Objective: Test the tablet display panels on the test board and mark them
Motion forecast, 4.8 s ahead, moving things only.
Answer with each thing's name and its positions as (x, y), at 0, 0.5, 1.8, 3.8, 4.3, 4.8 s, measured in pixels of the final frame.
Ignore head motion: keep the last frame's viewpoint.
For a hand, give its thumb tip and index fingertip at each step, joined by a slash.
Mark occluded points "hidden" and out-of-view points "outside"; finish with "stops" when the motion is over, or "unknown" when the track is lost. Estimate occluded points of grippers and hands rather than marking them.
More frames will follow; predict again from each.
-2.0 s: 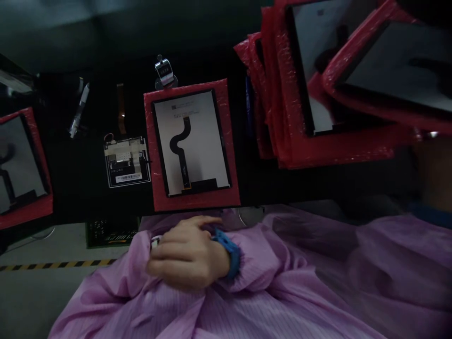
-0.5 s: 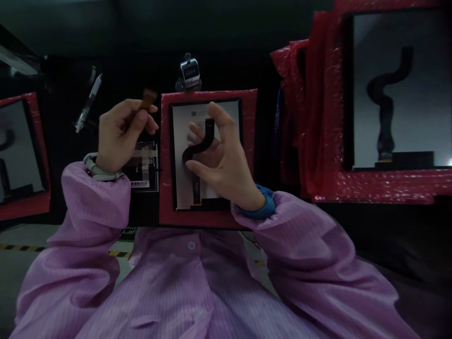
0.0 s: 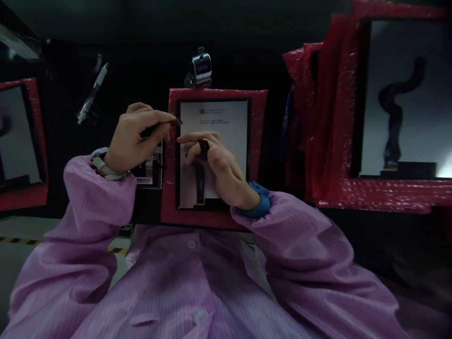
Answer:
orange test board flex cable: (161, 124) (166, 148) (167, 153) (144, 155) stops
left hand: (172, 125)/(177, 128) (179, 145)/(171, 154) (182, 150)/(174, 158) (159, 185)/(153, 167) (159, 182)/(155, 164) (154, 191)/(159, 179)
right hand: (213, 147)/(185, 165) (189, 158)/(187, 166) (182, 156)/(184, 161) unknown

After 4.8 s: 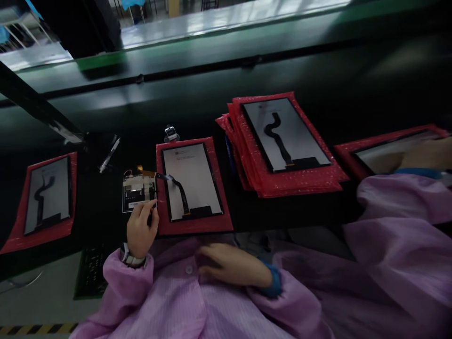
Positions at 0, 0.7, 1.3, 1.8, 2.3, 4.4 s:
tablet display panel with black ribbon cable: (192, 182) (191, 177) (152, 180) (142, 184) hidden (166, 175)
left hand: (155, 208)/(158, 200) (174, 212)/(169, 198) (145, 166)/(145, 157) (122, 184)/(123, 188) unknown
right hand: (195, 265)/(195, 256) (217, 207)/(217, 189) (153, 216)/(159, 187) (167, 204)/(169, 188) (174, 213)/(176, 184) (177, 193)/(175, 177)

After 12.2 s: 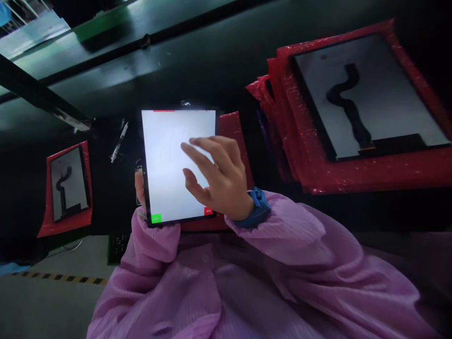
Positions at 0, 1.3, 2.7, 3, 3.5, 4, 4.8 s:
tablet display panel with black ribbon cable: (181, 166) (177, 169) (203, 178) (222, 181) (228, 172) (213, 174) (212, 171)
orange test board flex cable: hidden hidden (153, 155) (153, 155) (153, 155) (153, 155) (169, 155)
left hand: (139, 171)/(161, 160) (140, 162)/(173, 152) (169, 197)/(170, 184) (173, 201)/(170, 185) (183, 210)/(185, 189) (181, 208)/(188, 193) (174, 154)/(174, 156)
right hand: (183, 171)/(178, 151) (202, 146)/(198, 125) (230, 174)/(190, 153) (231, 169)/(210, 154) (252, 169)/(262, 141) (223, 153)/(227, 142) (181, 162)/(179, 158)

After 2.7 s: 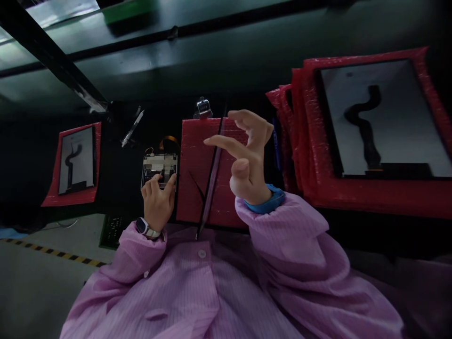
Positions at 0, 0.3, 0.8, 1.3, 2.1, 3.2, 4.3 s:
tablet display panel with black ribbon cable: (213, 169) (230, 175) (235, 170) (218, 171) stops
red bubble-wrap sleeve: (212, 173) (212, 173) (212, 173) (212, 173) (212, 173) (212, 173) (216, 165)
orange test board flex cable: (169, 139) (169, 139) (169, 139) (169, 139) (180, 145) (183, 160) (166, 129)
left hand: (172, 186)/(175, 175) (176, 191)/(175, 175) (184, 201)/(189, 181) (182, 198)/(192, 185) (184, 146)/(183, 148) (186, 159)/(182, 164) (148, 129)/(139, 111)
right hand: (242, 166)/(204, 144) (243, 162)/(223, 147) (260, 169)/(274, 144) (232, 152)/(238, 142) (190, 154)/(189, 150) (192, 161)/(190, 166) (233, 116)/(231, 114)

